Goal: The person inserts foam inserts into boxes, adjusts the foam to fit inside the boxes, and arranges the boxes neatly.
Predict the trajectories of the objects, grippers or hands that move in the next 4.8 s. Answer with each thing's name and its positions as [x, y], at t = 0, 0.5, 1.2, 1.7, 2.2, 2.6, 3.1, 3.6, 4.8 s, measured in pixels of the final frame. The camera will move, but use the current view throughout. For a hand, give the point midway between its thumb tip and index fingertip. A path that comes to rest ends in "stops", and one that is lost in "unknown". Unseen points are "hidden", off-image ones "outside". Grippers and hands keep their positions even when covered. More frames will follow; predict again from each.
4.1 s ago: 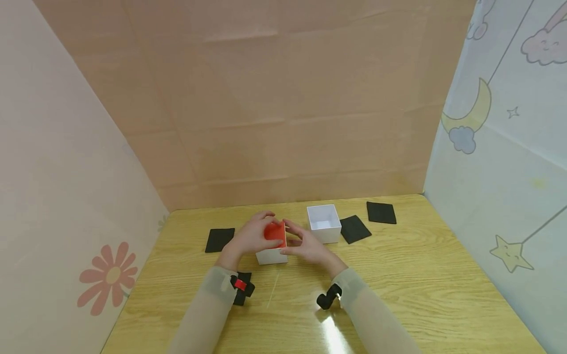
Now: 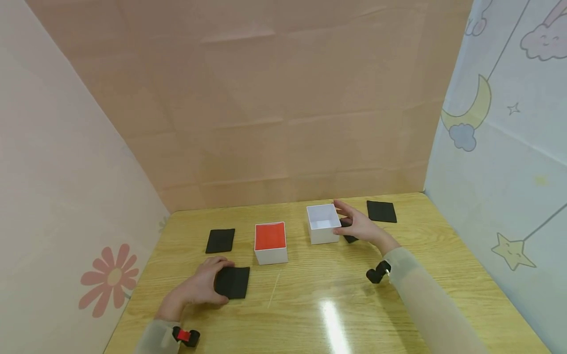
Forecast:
black foam square: [232, 282] [228, 268] [261, 231] [295, 220] [314, 219] [323, 217] stops
left hand: [234, 286] [231, 272] [264, 236] [299, 225] [318, 222] [325, 218] [328, 219] [328, 218] [317, 218]

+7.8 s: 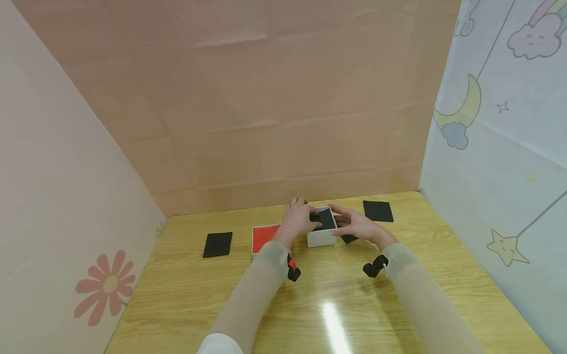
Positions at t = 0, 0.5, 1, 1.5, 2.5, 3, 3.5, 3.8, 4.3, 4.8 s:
left hand: [325, 221] [315, 221] [314, 223] [318, 224] [318, 224] [317, 225] [320, 224] [320, 218] [292, 207] [248, 222]

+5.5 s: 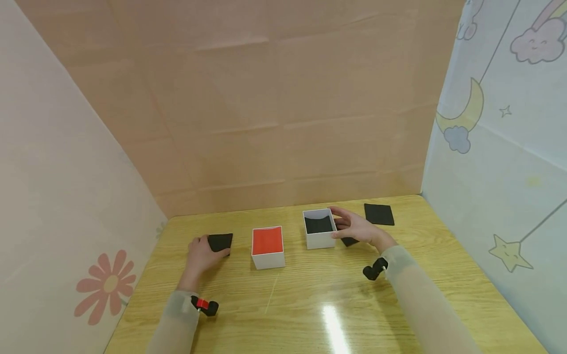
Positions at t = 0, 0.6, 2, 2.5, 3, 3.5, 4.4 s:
black foam square: [220, 243] [220, 242] [222, 241] [229, 228] [248, 215] [280, 213] [316, 219]
left hand: [219, 245] [220, 250] [220, 248] [228, 233] [249, 220] [283, 216] [319, 222]

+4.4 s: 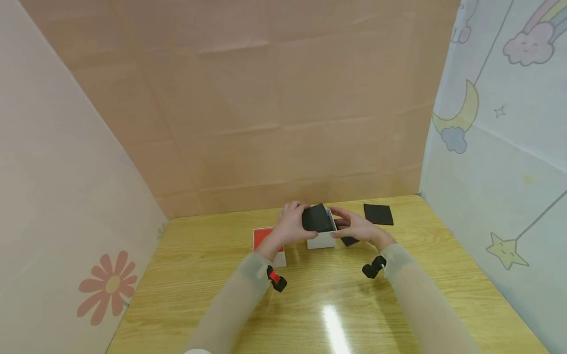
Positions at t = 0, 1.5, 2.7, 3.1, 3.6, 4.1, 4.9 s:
left hand: [319, 221] [324, 221] [325, 221] [328, 222] [322, 221] [324, 220] [332, 221]

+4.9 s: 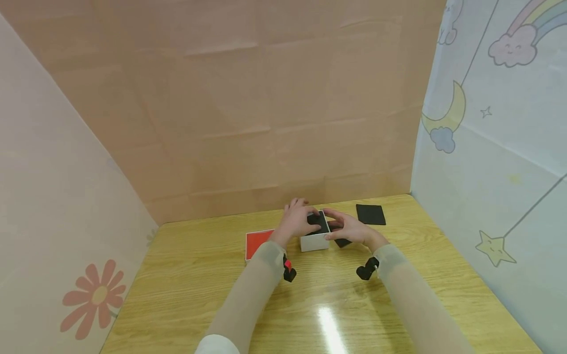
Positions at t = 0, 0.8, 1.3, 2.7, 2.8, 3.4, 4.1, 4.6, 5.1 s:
left hand: [325, 223] [323, 226] [322, 227] [308, 227] stops
right hand: [329, 224] [329, 224] [329, 224] [329, 224] [329, 225] [329, 224] [351, 233] [351, 234] [351, 239]

